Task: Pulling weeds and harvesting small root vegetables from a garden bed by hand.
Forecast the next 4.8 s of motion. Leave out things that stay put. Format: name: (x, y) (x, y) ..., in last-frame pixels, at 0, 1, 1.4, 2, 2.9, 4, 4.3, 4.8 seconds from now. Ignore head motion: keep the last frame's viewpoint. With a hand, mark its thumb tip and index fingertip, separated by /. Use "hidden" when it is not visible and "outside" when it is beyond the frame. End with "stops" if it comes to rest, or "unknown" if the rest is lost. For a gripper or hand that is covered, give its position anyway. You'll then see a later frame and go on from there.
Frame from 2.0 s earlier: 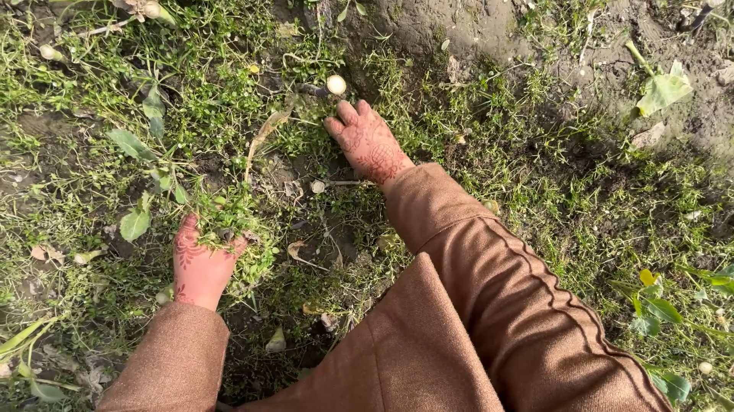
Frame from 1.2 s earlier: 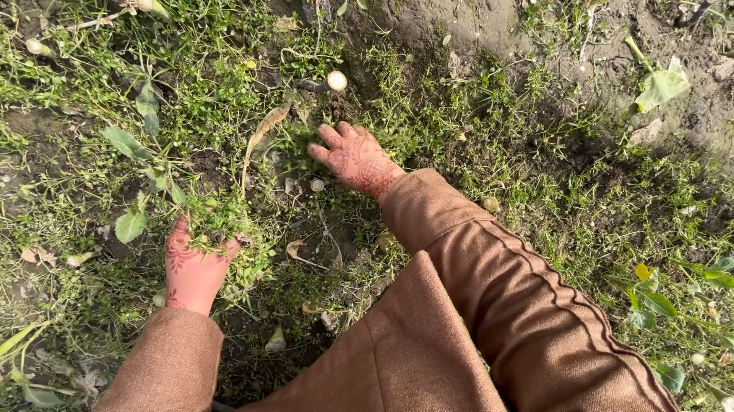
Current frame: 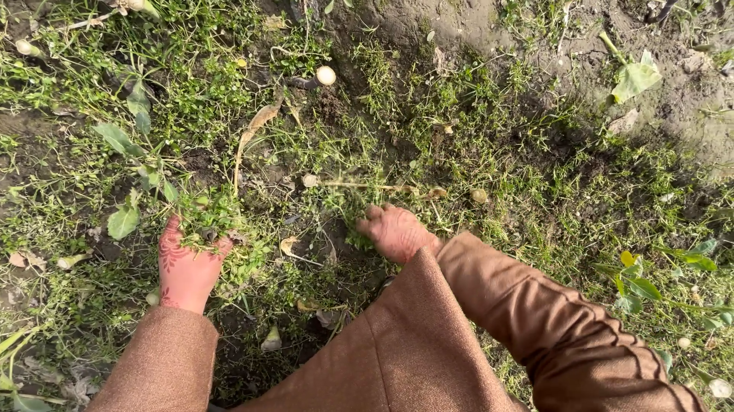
large bunch of leafy green weeds: (211, 217) (210, 223) (193, 236) (206, 224) (222, 219) (274, 183) (305, 180) (285, 189)
left hand: (230, 243)/(210, 222) (219, 253)/(195, 233) (199, 254)/(178, 241) (222, 244)/(178, 222) (236, 236)/(184, 210) (308, 228)/(267, 165) (318, 217)/(297, 186) (287, 221)/(272, 244)
right hand: (377, 226)/(368, 234) (325, 187)/(309, 160) (282, 145)/(276, 136) (417, 149)/(430, 115) (444, 100)/(479, 66) (310, 178)/(297, 171) (339, 177)/(332, 160) (466, 102)/(482, 80)

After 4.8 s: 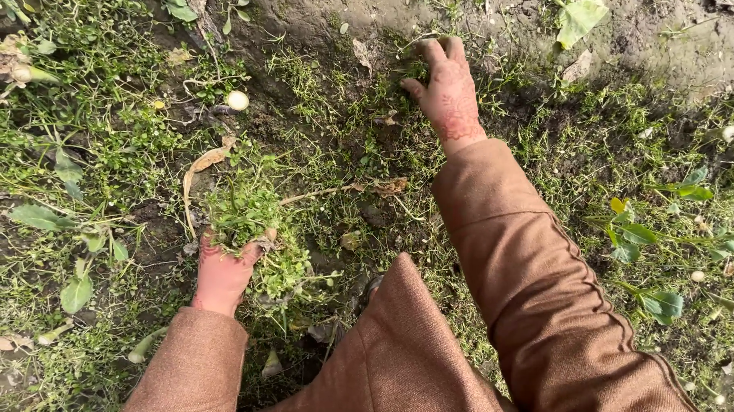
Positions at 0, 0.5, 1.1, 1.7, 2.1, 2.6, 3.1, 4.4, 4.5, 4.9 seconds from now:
large bunch of leafy green weeds: (245, 213) (230, 222) (227, 227) (220, 229) (208, 231) (208, 234) (196, 239) (158, 259) (155, 259) (151, 254)
thin dry leaf stalk: (349, 188) (349, 188) (349, 188) (349, 188) (349, 188) (349, 188) (349, 188) (277, 184) (292, 204) (355, 199)
left hand: (255, 244)/(244, 272) (248, 251)/(215, 237) (232, 264)/(227, 251) (230, 266)/(216, 251) (224, 267)/(204, 252) (222, 270)/(207, 255) (217, 271)/(211, 285) (183, 280)/(182, 302) (182, 279)/(182, 300) (184, 276)/(184, 296)
right hand: (407, 81)/(416, 55) (418, 125)/(421, 119) (419, 119)/(417, 114) (414, 152)/(413, 147) (395, 187)/(393, 176) (353, 191)/(351, 182) (290, 229)/(285, 166) (271, 196)/(283, 198) (281, 214)/(298, 210) (303, 229)/(296, 223)

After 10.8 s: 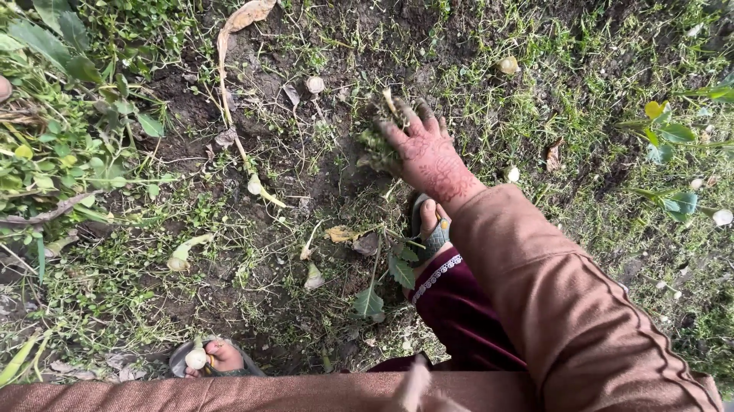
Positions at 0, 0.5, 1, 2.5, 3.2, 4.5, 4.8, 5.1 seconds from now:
large bunch of leafy green weeds: hidden hidden (57, 128) (109, 185) (196, 137) (180, 116) (168, 110) (160, 110)
thin dry leaf stalk: (390, 103) (383, 109) (403, 107) (147, 117) (236, 88) stops
small muddy tuft of weeds: hidden hidden hidden hidden hidden (503, 115) (508, 142) (506, 140)
right hand: (390, 164)/(381, 130) (393, 151)/(387, 135) (393, 144)/(395, 142) (124, 132)/(156, 118) (416, 172)/(413, 106) (503, 121)/(500, 112) (506, 145)/(504, 143) (486, 126)/(516, 114)

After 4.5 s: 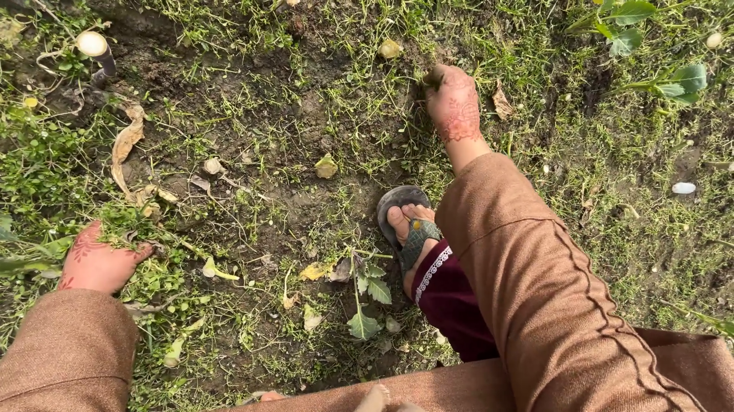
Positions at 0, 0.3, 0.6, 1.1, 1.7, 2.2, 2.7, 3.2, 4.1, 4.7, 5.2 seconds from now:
small muddy tuft of weeds: (427, 82) (443, 107) (438, 108) (428, 109) (421, 65) (386, 82) (371, 91) (360, 97) (346, 121) (358, 146) outside
left hand: (156, 243)/(113, 265) (154, 241)/(98, 222) (148, 248)/(135, 259) (135, 255)/(140, 255) (145, 249)/(135, 264) (133, 256)/(145, 249) (148, 243)/(148, 243) (139, 251)/(150, 241) (158, 235)/(145, 253) (162, 235)/(130, 233) (153, 237)/(95, 219)
right hand: (430, 88)/(422, 81) (443, 111)/(440, 110) (415, 102)/(442, 73) (423, 114)/(424, 111) (418, 70)/(416, 62) (367, 90)/(371, 93) (379, 159)/(393, 131) (360, 122)/(356, 89) (357, 120)/(349, 115) (370, 153)/(354, 151) (568, 17)/(561, 16)

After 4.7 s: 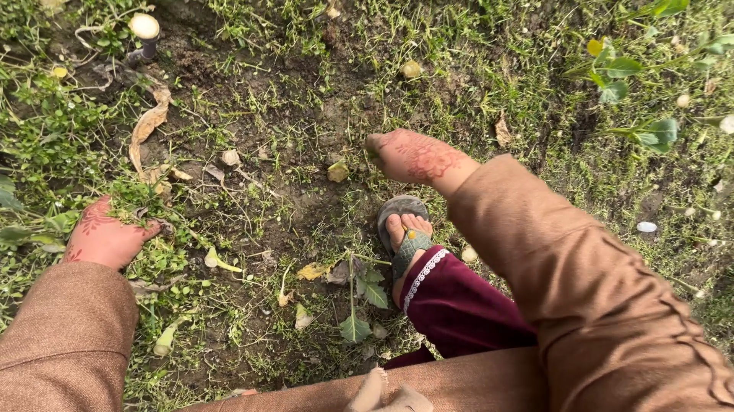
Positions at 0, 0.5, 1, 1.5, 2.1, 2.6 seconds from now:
large bunch of leafy green weeds: (138, 204) (132, 205) (131, 215) (130, 217) (139, 214) (139, 216)
small muddy tuft of weeds: (372, 153) (584, 50) (483, 4) outside outside outside
left hand: (161, 219)/(126, 214) (155, 219)/(96, 196) (155, 227)/(97, 207) (156, 227)/(97, 209) (163, 228)/(106, 206) (175, 229)/(122, 209)
right hand: (383, 162)/(366, 158) (573, 64)/(566, 63) outside/(488, 13) outside outside outside

